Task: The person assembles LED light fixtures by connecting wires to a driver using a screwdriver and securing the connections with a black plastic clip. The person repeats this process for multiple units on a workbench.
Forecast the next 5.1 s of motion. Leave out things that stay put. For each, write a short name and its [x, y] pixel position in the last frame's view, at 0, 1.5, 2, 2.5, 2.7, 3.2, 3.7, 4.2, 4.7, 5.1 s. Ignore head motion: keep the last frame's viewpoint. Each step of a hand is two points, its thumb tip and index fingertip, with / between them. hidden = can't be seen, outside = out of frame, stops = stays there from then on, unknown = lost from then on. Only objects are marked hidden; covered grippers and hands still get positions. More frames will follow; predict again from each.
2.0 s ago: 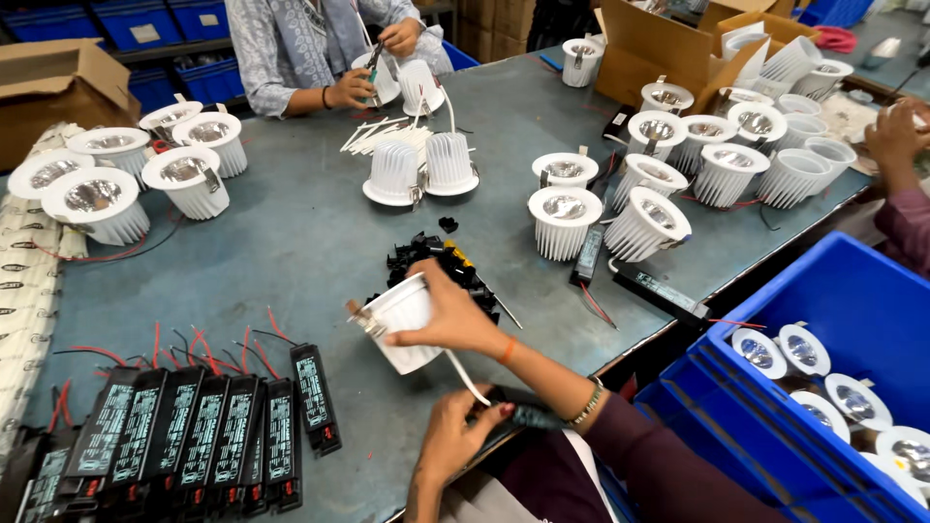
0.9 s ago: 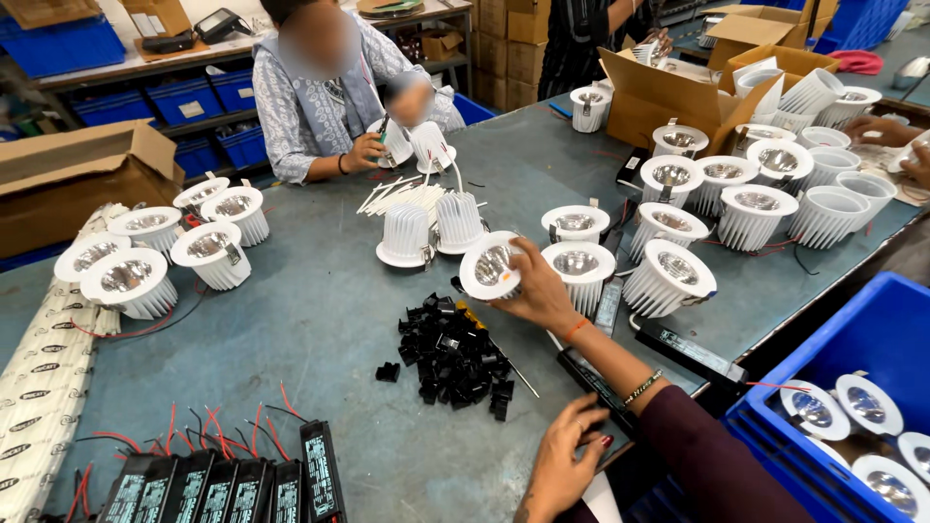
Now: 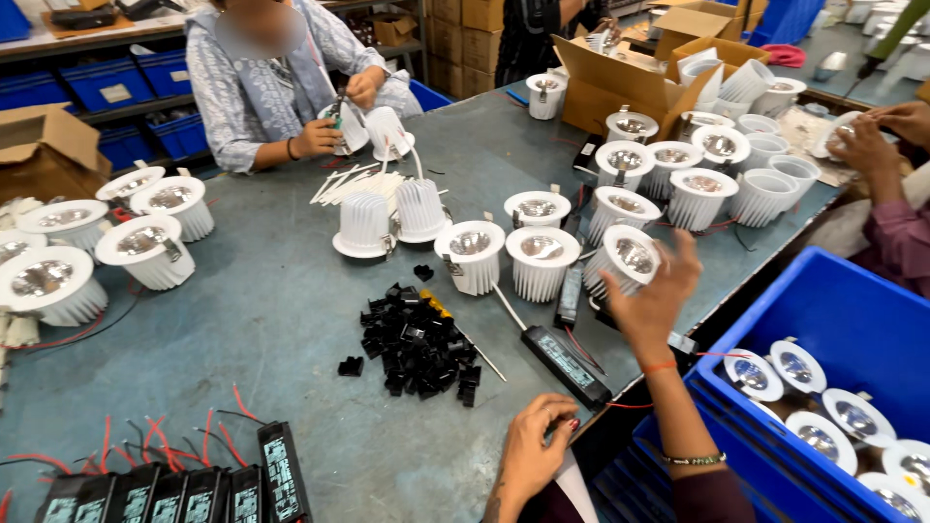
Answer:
white finned LED downlight: [363, 225] [363, 225] [363, 225] [363, 225] [363, 225] [363, 225] [324, 225] [357, 463] [346, 489] [346, 485]
black LED driver: [246, 497] [246, 497] [246, 497] [246, 497] [246, 497] [246, 497] [246, 497] [246, 497] outside outside
left hand: [569, 423]/[572, 409] outside outside outside outside outside outside/[322, 502] outside/[276, 504] outside/[264, 510] outside
right hand: [593, 279]/[644, 244] [593, 293]/[638, 263] unknown

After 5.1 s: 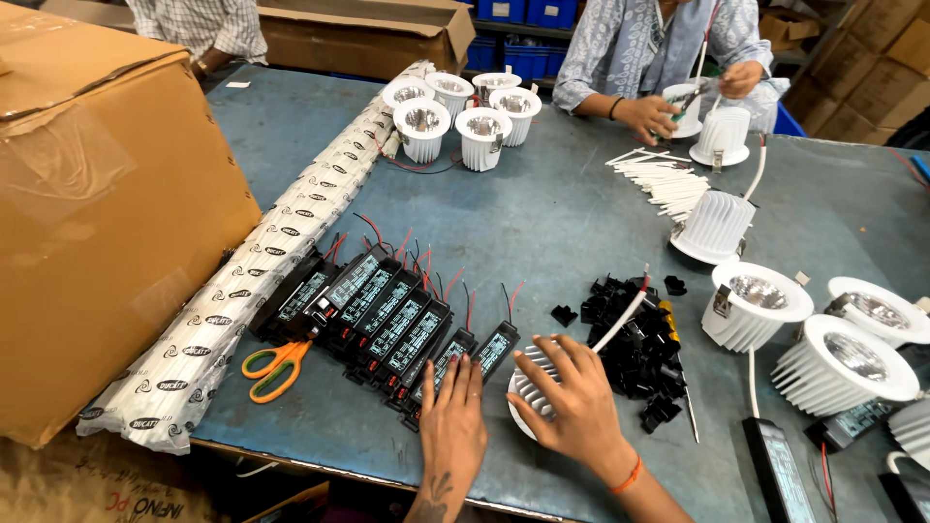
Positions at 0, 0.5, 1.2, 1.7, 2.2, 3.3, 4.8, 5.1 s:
white finned LED downlight: [545, 386] [562, 391] [561, 400] [561, 401] [556, 394] [509, 347] [511, 335] [511, 335]
black LED driver: [491, 353] [479, 383] [487, 378] [427, 345] [421, 364] stops
black LED driver: [445, 365] [454, 364] [468, 360] [419, 337] [421, 350] stops
left hand: [476, 408]/[472, 362] [479, 406]/[451, 372] [484, 402]/[459, 356] [414, 352]/[396, 310] [518, 429]/[490, 354] [502, 359]/[531, 336] [596, 434]/[605, 419] [602, 424]/[603, 418]
right hand: [513, 396]/[520, 353] [543, 391]/[553, 347] [543, 396]/[555, 353] [542, 396]/[553, 354] [540, 393]/[561, 341] [606, 434]/[600, 416] [613, 424]/[622, 388] [619, 423]/[624, 396]

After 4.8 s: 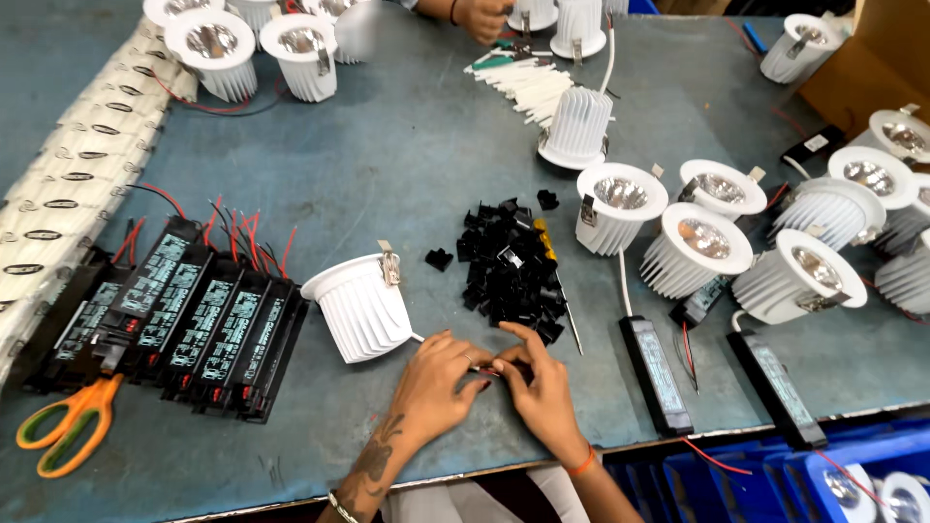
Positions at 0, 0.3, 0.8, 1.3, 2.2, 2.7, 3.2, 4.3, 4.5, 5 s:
black LED driver: [279, 353] [279, 353] [279, 353] [279, 353] [279, 353] [279, 353] [277, 347] [498, 384] stops
left hand: [482, 379]/[487, 362] [485, 368]/[486, 362] [476, 359]/[479, 354] [476, 358]/[474, 352] [476, 366]/[475, 360] [482, 373]/[479, 364] [475, 371]/[473, 366] [464, 367]/[462, 363] [461, 367]/[459, 363] [469, 363]/[467, 361]
right hand: [498, 363]/[501, 325] [505, 359]/[506, 330] [509, 357]/[508, 346] [500, 360]/[504, 354] [510, 348]/[513, 343] [277, 364]/[200, 338] [249, 389]/[182, 364] [488, 372]/[489, 349] [485, 366]/[488, 351] [502, 372]/[503, 365]

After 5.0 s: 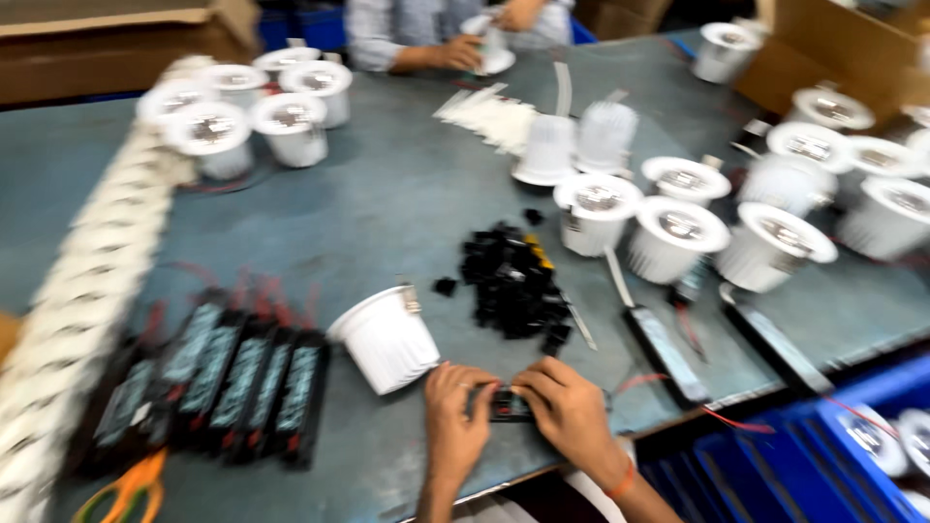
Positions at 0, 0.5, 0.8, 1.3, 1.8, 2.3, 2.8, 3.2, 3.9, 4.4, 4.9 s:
black LED driver: [520, 405] [547, 406] [547, 406] [547, 406] [547, 406] [547, 406] [535, 399] [472, 392] stops
yellow-handled screwdriver: [557, 283] [557, 283] [557, 283] [558, 274] [546, 230] [576, 404] [589, 406] [664, 418] [605, 403] [603, 393] [581, 388]
left hand: [490, 384]/[488, 382] [490, 393]/[488, 391] [479, 396]/[478, 393] [491, 387]/[489, 383] [487, 387]/[484, 383] [487, 392]/[485, 390] [484, 418]/[479, 415] [489, 420]/[481, 422] stops
right hand: [522, 386]/[522, 379] [606, 329]/[608, 318] [585, 302]/[586, 291] [558, 251]/[554, 246] [545, 241]/[544, 214] [550, 398]/[546, 362] [547, 417]/[552, 365] [682, 426]/[641, 413] [639, 388]/[607, 424] [650, 362]/[615, 412] [598, 352]/[594, 404]

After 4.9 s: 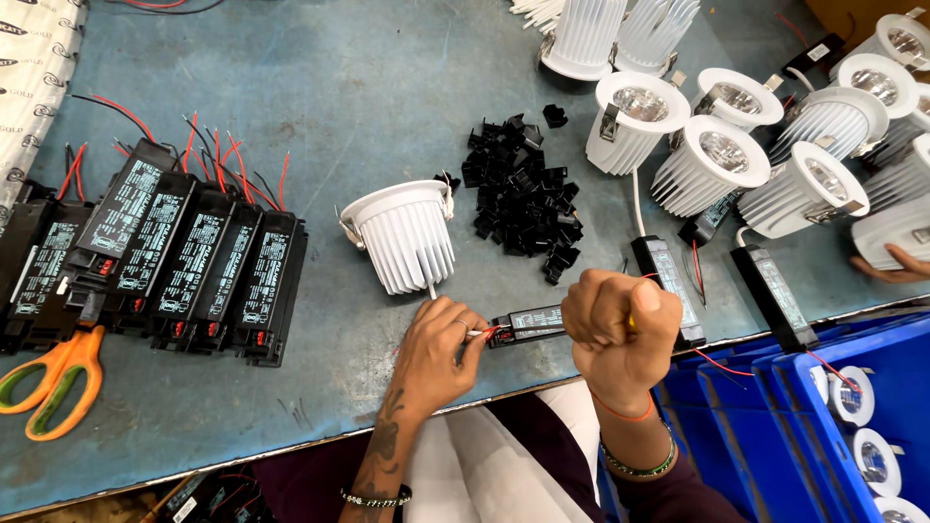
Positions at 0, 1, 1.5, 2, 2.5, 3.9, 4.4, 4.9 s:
black LED driver: [536, 323] [536, 323] [536, 323] [536, 323] [568, 320] [551, 314] stops
yellow-handled screwdriver: [618, 323] [617, 320] [602, 316] [582, 316] [528, 338] [562, 328] stops
left hand: [484, 334]/[479, 337] [484, 334]/[479, 337] [485, 331]/[480, 334] [487, 331]/[483, 331] [492, 332]/[486, 328] stops
right hand: [653, 288]/[623, 341] [646, 290]/[623, 343] [628, 288]/[613, 342] [597, 292]/[591, 338] [506, 340]/[508, 324] [525, 326]/[531, 305] stops

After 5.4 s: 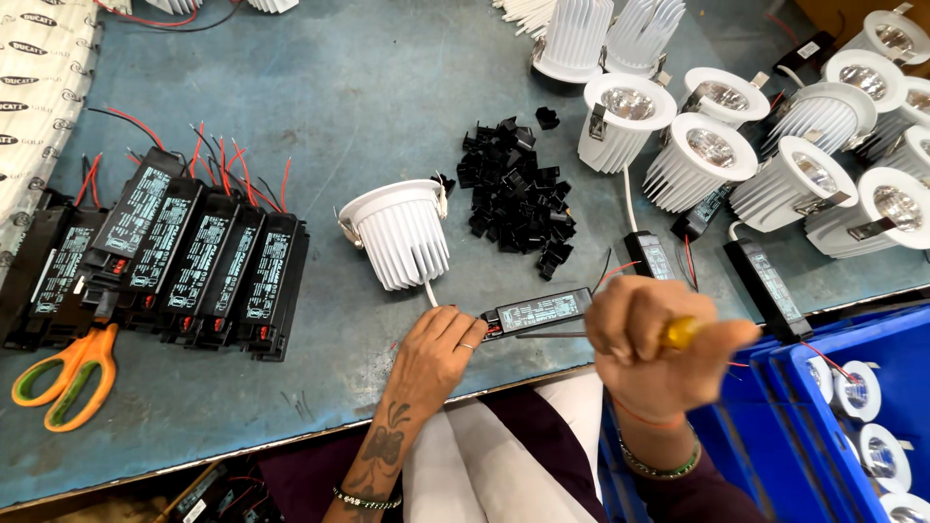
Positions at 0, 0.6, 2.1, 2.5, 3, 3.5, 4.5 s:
yellow-handled screwdriver: [647, 334] [583, 320] [561, 313] [621, 320] [507, 268] [530, 263] [555, 249]
left hand: [472, 342]/[479, 321] [471, 340]/[479, 323] [476, 341]/[484, 322] [471, 337]/[482, 319] [494, 352]/[481, 309] [488, 353]/[485, 313] [489, 349]/[486, 302]
right hand: [757, 333]/[655, 356] [609, 294]/[586, 343] [573, 298]/[571, 344] [663, 317]/[616, 342] [507, 276]/[495, 261] [536, 271]/[523, 256] [544, 295]/[537, 258]

